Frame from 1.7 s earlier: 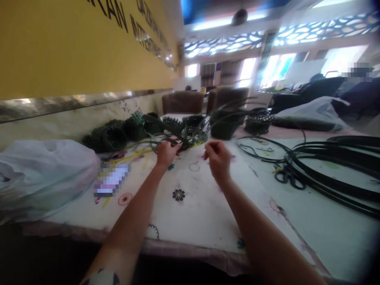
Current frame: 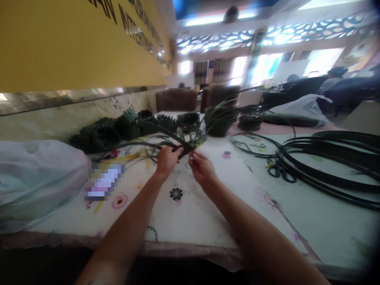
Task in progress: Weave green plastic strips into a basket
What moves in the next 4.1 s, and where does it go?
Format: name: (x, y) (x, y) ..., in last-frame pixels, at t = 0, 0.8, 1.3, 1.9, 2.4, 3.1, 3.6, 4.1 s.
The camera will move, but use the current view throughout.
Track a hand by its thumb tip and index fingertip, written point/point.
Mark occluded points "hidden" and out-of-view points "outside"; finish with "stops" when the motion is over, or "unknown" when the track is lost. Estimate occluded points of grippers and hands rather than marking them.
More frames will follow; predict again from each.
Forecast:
partly woven green and yellow strip basket: (188, 146) (189, 147) (176, 143) (177, 144) (188, 146) (181, 145) stops
left hand: (182, 148)/(183, 147) (182, 149)/(183, 147) (164, 139)/(163, 138) (165, 137)/(162, 140) (180, 146)/(178, 142) (168, 139)/(166, 141) (165, 139)/(164, 140) (170, 139)/(168, 141)
right hand: (191, 154)/(194, 152) (189, 155)/(190, 156) (193, 154)/(192, 154) (195, 153)/(193, 154) (197, 151)/(196, 151) (204, 151)/(202, 153) (205, 154)/(202, 155) (195, 155)/(193, 157)

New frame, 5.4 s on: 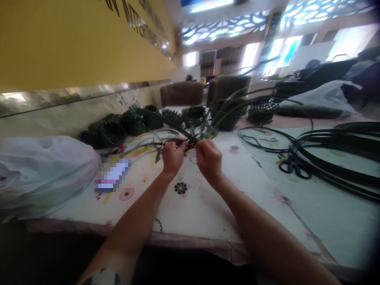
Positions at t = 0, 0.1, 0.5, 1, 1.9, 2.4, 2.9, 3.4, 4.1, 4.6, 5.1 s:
left hand: (187, 142)/(187, 141) (188, 142)/(189, 141) (190, 149)/(194, 147) (195, 146)/(196, 148) (192, 141)/(192, 148) (187, 140)/(186, 145) (190, 137)/(190, 144) (189, 135)/(188, 142) (203, 149)/(202, 154) (197, 145)/(197, 150) unknown
right hand: (198, 145)/(196, 150) (198, 145)/(195, 150) (195, 148)/(189, 143) (198, 145)/(196, 146) (192, 150)/(189, 151) (192, 149)/(191, 151) (193, 145)/(192, 142) (196, 145)/(196, 146) (204, 142)/(203, 148) (200, 140)/(201, 143) (191, 148)/(191, 151)

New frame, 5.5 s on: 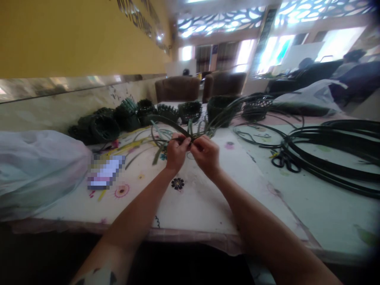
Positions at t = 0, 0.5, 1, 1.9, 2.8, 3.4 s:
partly woven green and yellow strip basket: (190, 137) (190, 139) (189, 137) (191, 135) (198, 135) (195, 137)
left hand: (190, 138)/(187, 142) (189, 137)/(185, 140) (189, 134)/(182, 137) (189, 134)/(183, 137) (194, 144)/(194, 146) (193, 144)/(195, 143)
right hand: (194, 144)/(195, 151) (194, 146)/(195, 151) (192, 144)/(192, 148) (191, 144)/(190, 150) (202, 141)/(199, 143) (199, 140)/(199, 142)

